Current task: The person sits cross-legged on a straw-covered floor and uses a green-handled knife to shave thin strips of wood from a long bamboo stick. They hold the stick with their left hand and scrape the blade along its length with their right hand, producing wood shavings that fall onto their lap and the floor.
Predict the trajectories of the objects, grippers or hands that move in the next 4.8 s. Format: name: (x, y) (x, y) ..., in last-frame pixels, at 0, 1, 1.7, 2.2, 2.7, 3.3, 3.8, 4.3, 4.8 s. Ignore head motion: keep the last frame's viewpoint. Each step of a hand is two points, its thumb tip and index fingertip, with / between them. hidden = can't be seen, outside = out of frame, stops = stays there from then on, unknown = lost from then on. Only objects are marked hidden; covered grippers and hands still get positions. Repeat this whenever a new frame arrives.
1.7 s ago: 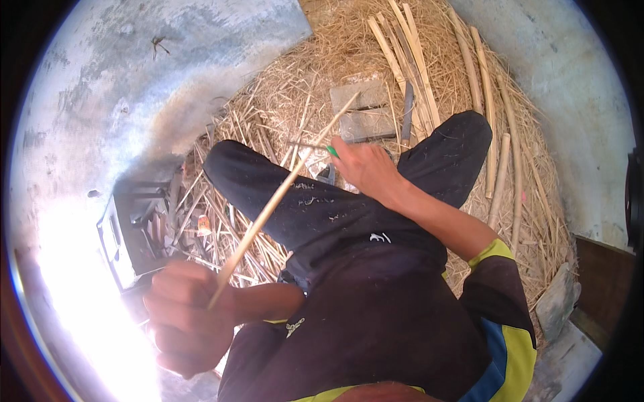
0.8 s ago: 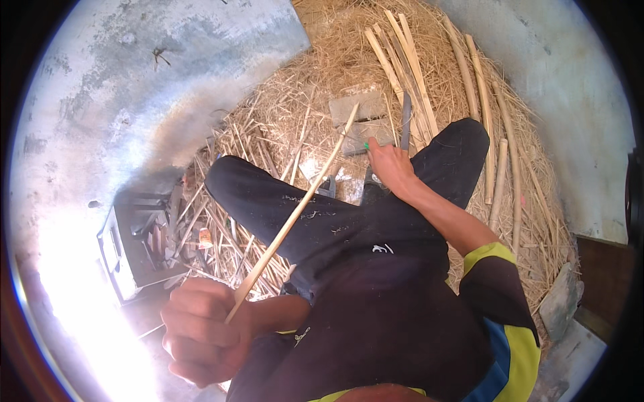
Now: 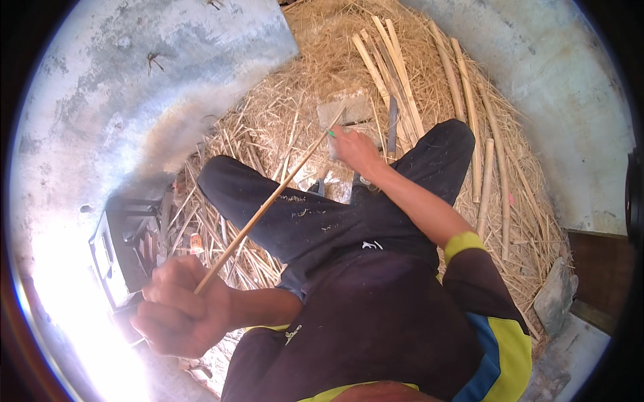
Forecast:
long thin bamboo stick: (274, 197) (266, 183) (271, 161) (254, 172) (262, 203) (264, 215) (251, 213) (257, 207) (261, 207)
green-handled knife: (329, 133) (338, 125) (351, 115) (310, 125) (297, 209) (319, 211) (311, 188) (293, 202) (304, 177)
left hand: (139, 313)/(180, 320) (123, 321)/(152, 327) (103, 273)/(127, 274) (105, 297)/(141, 306) (176, 348)/(216, 330) (178, 350)/(213, 332) (142, 328)/(184, 328) (139, 326)/(193, 333) (145, 328)/(192, 335)
right hand: (347, 142)/(351, 136) (346, 133)/(349, 130) (355, 120)/(356, 119) (309, 130)/(316, 133) (311, 228)/(317, 215) (324, 217)/(331, 206) (308, 206)/(316, 196) (303, 203)/(312, 194) (310, 186)/(314, 176)

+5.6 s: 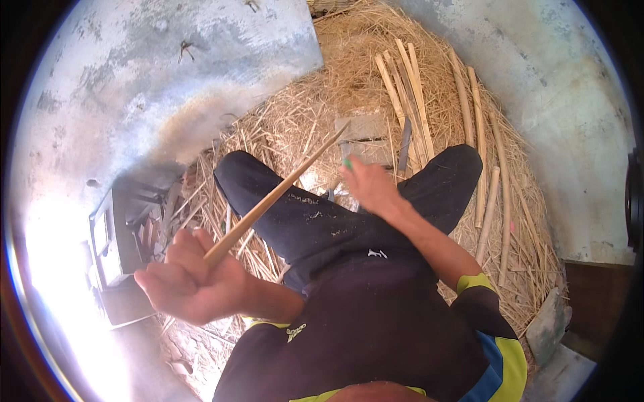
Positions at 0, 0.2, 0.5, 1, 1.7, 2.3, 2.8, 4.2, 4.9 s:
long thin bamboo stick: (278, 192) (282, 184) (278, 184) (282, 182) (286, 179) (279, 177) (271, 184) (287, 189) (303, 197)
green-handled knife: (346, 163) (325, 172) (329, 168) (333, 155) (337, 146) (340, 140) (334, 129) (303, 216) (298, 254)
left hand: (138, 272)/(174, 286) (133, 268)/(176, 282) (135, 281)/(174, 291) (130, 279)/(177, 297) (130, 250)/(170, 276) (129, 259)/(171, 282) (124, 252)/(169, 278) (149, 285)/(202, 292) (206, 373)/(224, 302)
right hand: (346, 171)/(352, 165) (328, 178)/(335, 173) (338, 172)/(343, 167) (336, 162)/(340, 156) (379, 153)/(382, 148) (349, 149)/(351, 143) (334, 139)/(338, 136) (307, 233)/(308, 217) (315, 265)/(323, 253)

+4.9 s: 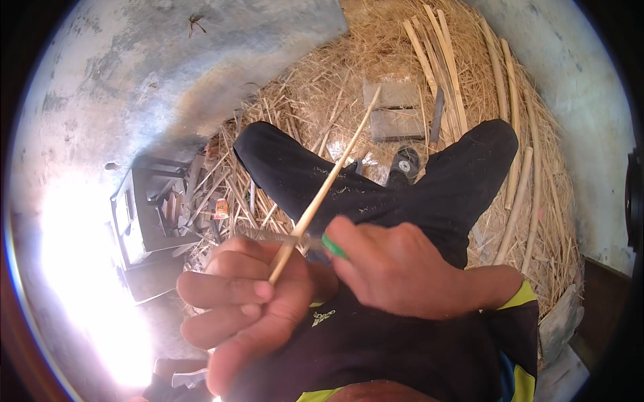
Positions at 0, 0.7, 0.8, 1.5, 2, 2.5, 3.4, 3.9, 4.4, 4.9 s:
long thin bamboo stick: (328, 183) (346, 191) (334, 194) (324, 178) (317, 164) (318, 171) (298, 183) (293, 190) (302, 181) (302, 166)
green-handled knife: (322, 242) (369, 171) (337, 218) (319, 205) (343, 154) (291, 248) (302, 242) (302, 247) (308, 243) (320, 204)
left hand: (220, 381)/(238, 308) (185, 323)/(243, 302) (171, 319)/(234, 301) (153, 297)/(217, 293) (134, 273)/(196, 272) (159, 306)/(221, 292) (177, 341)/(204, 268) (148, 326)/(202, 274) (179, 303)/(137, 270) (187, 337)/(201, 231)
right hand: (340, 253)/(349, 241) (375, 185)/(386, 179) (345, 237)/(357, 226) (327, 222)/(337, 208) (343, 163)/(352, 157) (314, 273)/(327, 253) (317, 267)/(337, 250) (330, 256)/(345, 244) (318, 265)/(335, 246) (327, 240)/(343, 218)

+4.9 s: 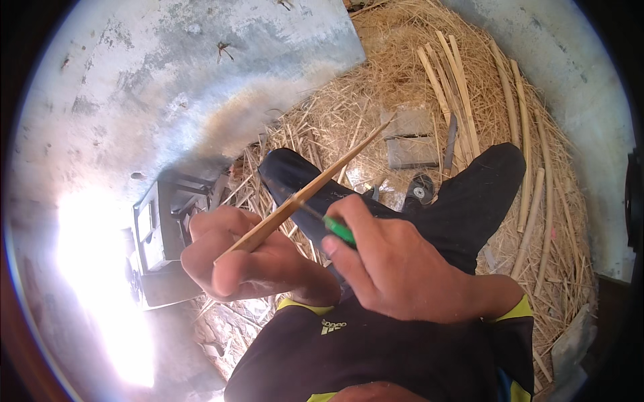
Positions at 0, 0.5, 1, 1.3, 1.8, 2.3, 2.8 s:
long thin bamboo stick: (310, 190) (314, 194) (314, 209) (324, 208) (321, 196) (331, 184) (316, 177)
green-handled knife: (327, 221) (307, 244) (338, 227) (418, 192) (317, 229) (341, 205) (358, 174)
left hand: (217, 299)/(233, 234) (244, 276)/(233, 241) (250, 267)/(229, 238) (254, 264)/(241, 246) (235, 285)/(237, 263) (209, 283)/(220, 259) (180, 272)/(201, 251)
right hand: (332, 249)/(346, 233) (313, 268)/(325, 247) (349, 238)/(359, 233) (422, 204)/(426, 196) (332, 245)/(345, 232) (351, 222)/(361, 212) (364, 184)/(374, 179)

